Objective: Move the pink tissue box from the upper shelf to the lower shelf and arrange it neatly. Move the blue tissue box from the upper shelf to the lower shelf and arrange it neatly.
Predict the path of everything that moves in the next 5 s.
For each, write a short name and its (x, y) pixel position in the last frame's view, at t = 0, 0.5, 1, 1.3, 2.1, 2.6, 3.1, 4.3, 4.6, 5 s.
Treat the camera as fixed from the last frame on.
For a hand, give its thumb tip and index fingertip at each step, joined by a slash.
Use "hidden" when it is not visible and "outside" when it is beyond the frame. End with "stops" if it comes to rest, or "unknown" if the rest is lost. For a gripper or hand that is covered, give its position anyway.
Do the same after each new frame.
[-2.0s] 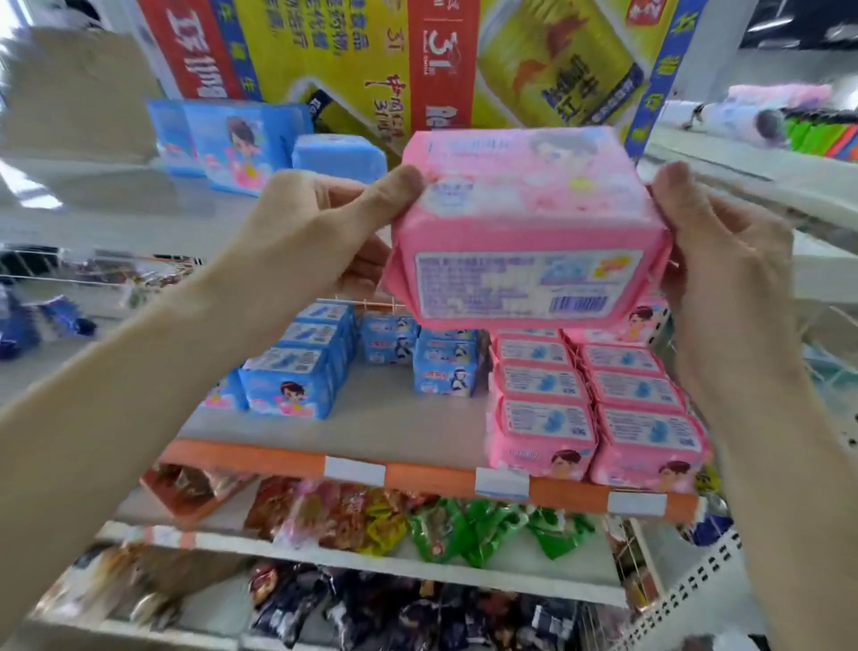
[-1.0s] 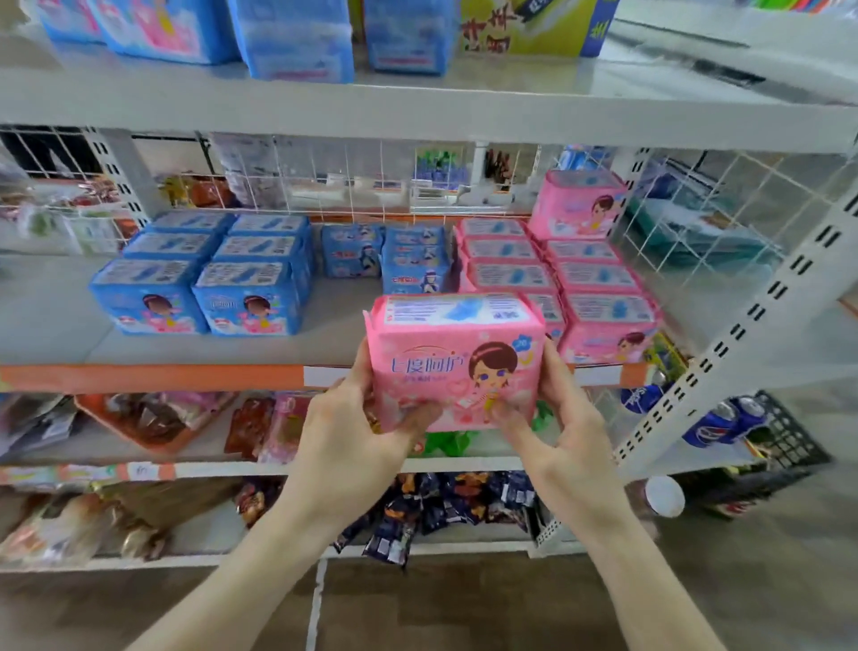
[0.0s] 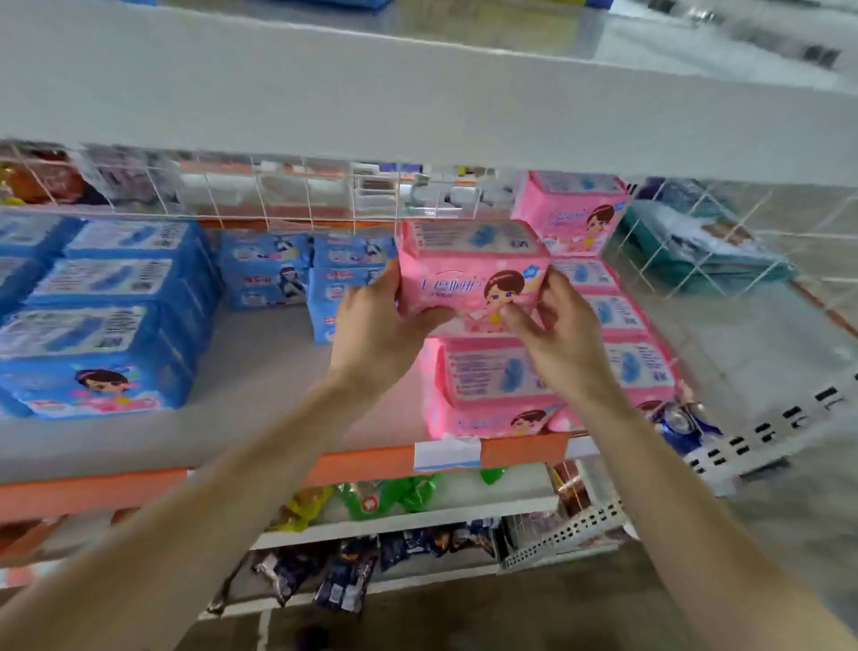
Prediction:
pink tissue pack: (473, 273) (480, 227) (476, 210) (474, 210) stops
left hand: (451, 306)/(422, 279) (461, 254)/(437, 240) (455, 232)/(441, 224) (463, 224)/(429, 198) (470, 228)/(455, 166) (482, 269)/(479, 201) (480, 354)/(478, 280) unknown
right hand: (498, 309)/(510, 285) (500, 251)/(520, 251) (508, 221)/(524, 245) (595, 198)/(615, 169) (547, 227)/(567, 182) (533, 237)/(559, 176) (513, 321)/(545, 269) unknown

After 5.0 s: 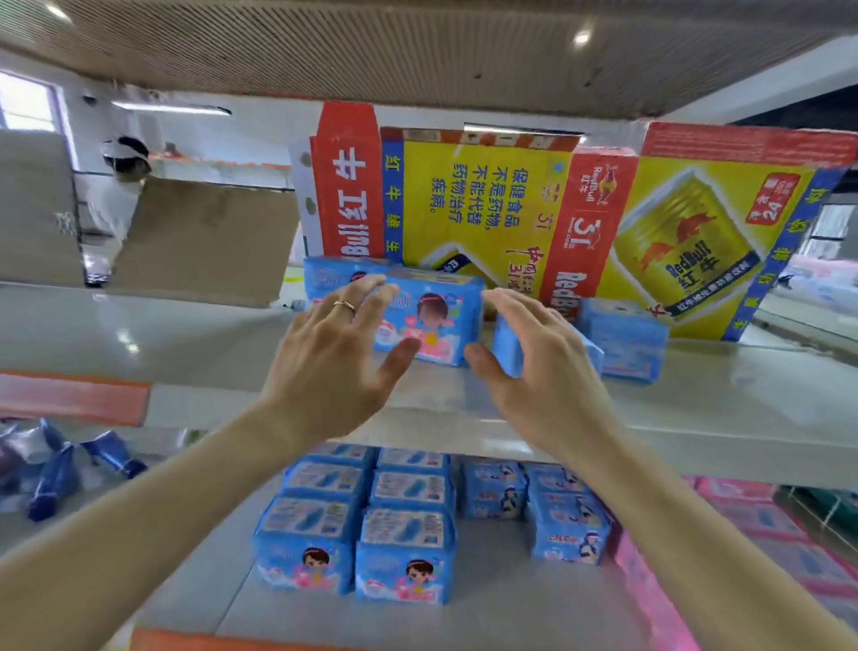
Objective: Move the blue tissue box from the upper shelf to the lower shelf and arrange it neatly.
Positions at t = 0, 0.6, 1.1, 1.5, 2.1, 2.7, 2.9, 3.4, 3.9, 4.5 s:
blue tissue pack with cartoon girl: (426, 317) (422, 316) (417, 284) (520, 325) outside outside outside outside outside (282, 595)
left hand: (413, 338)/(392, 289) (388, 300)/(364, 282) (376, 291)/(358, 259) (451, 371)/(409, 319) outside outside outside outside outside/(240, 640) (233, 606)/(241, 563)
right hand: (467, 342)/(486, 288) (484, 344)/(478, 316) (449, 333)/(451, 310) (617, 400)/(621, 331) outside outside outside outside outside/(371, 632) (319, 622)/(343, 590)

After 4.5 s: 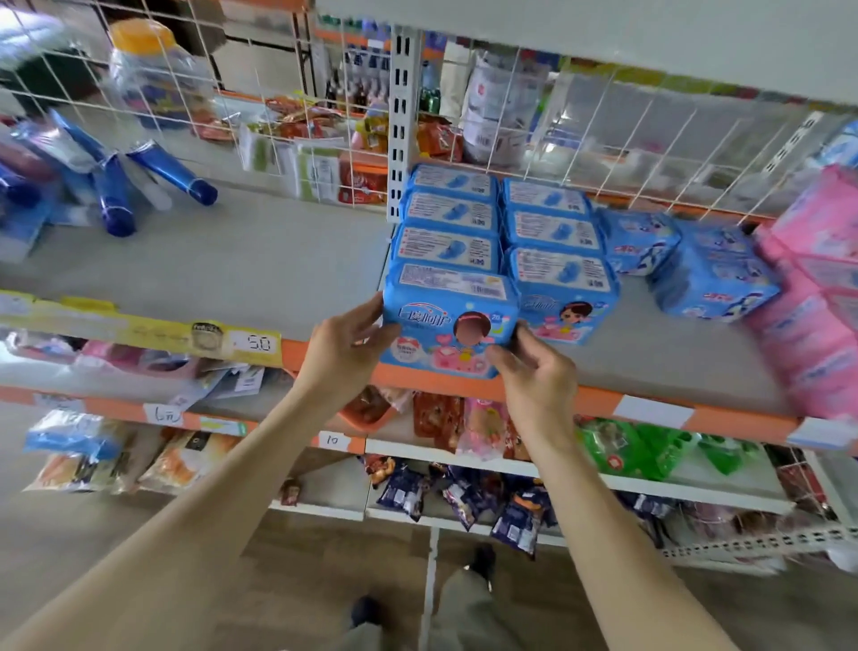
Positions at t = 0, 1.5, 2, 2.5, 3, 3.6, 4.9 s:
left hand: (392, 326)/(385, 288) (417, 351)/(400, 292) (422, 346)/(393, 297) (445, 412)/(407, 343) (693, 506)/(622, 386) outside outside
right hand: (489, 346)/(503, 321) (456, 348)/(481, 313) (469, 350)/(504, 310) (525, 386)/(559, 319) (791, 490)/(819, 367) outside outside

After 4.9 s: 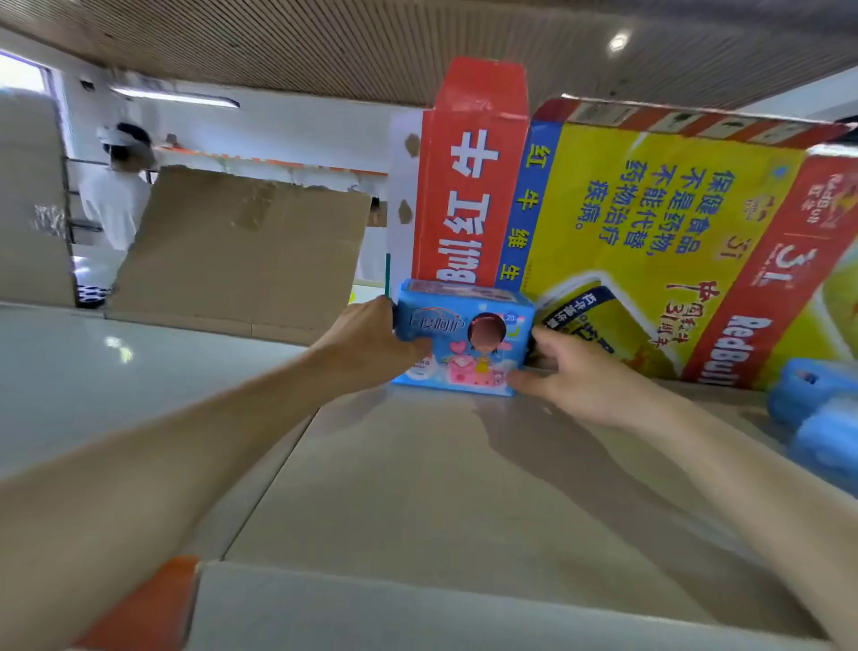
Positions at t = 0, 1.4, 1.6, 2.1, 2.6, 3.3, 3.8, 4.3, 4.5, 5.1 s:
blue tissue pack with cartoon girl: (463, 337) hidden outside outside outside outside outside outside outside outside
left hand: (426, 339)/(405, 334) outside outside outside outside outside outside outside outside outside

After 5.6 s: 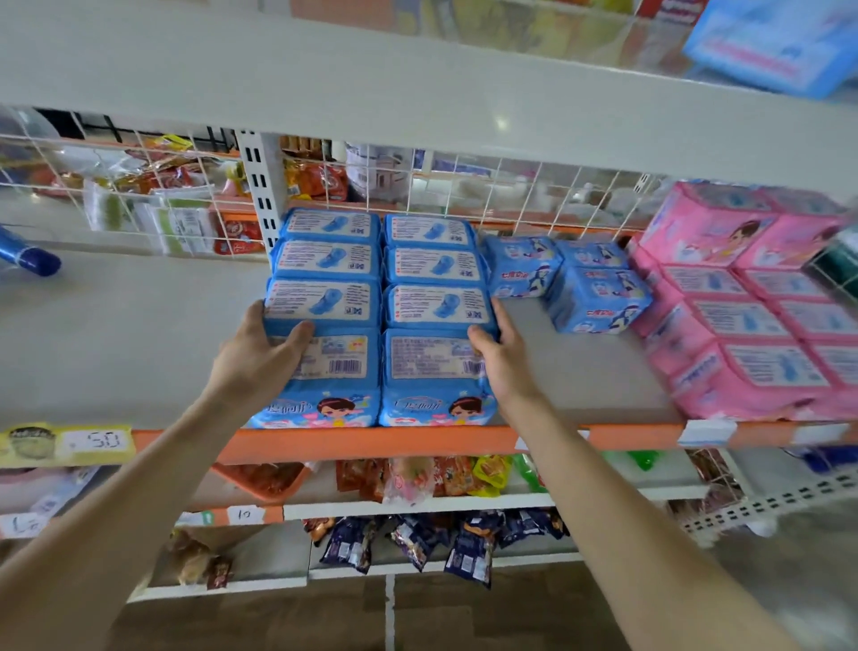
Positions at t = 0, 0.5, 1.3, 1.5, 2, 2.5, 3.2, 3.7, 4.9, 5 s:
left hand: (304, 320)/(284, 307) (303, 318)/(285, 308) (308, 322)/(286, 321) (314, 318)/(280, 327) (307, 319)/(277, 325) (330, 296)/(312, 277) (316, 274)/(294, 248) (411, 388)/(389, 304) (539, 279)/(501, 247) (536, 280)/(502, 248)
right hand: (467, 328)/(469, 297) (471, 328)/(479, 298) (470, 326)/(484, 291) (471, 325)/(483, 290) (469, 325)/(477, 293) (461, 291)/(455, 278) (449, 265)/(449, 251) (491, 377)/(506, 328) (609, 307)/(598, 266) (609, 307)/(595, 266)

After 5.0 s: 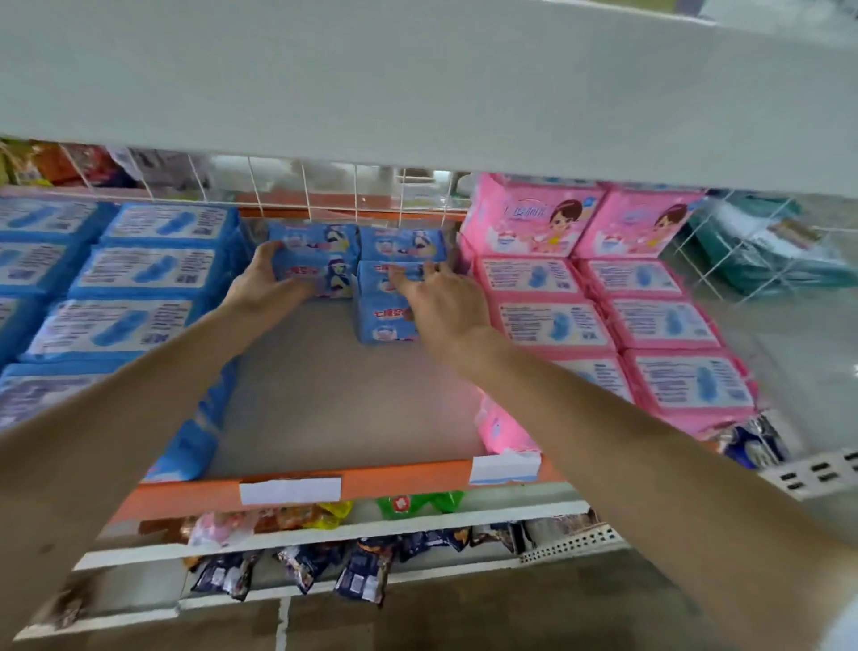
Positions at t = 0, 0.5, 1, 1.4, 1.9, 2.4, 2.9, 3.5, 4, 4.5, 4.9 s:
left hand: (314, 281)/(281, 241) (381, 330)/(347, 252) (584, 449)/(556, 328) (594, 437)/(555, 325) (621, 428)/(559, 326) (690, 410)/(589, 304) unknown
right hand: (416, 311)/(396, 261) (499, 382)/(526, 321) (643, 420)/(651, 316) (693, 367)/(677, 307) (696, 374)/(684, 310) (759, 405)/(707, 256) unknown

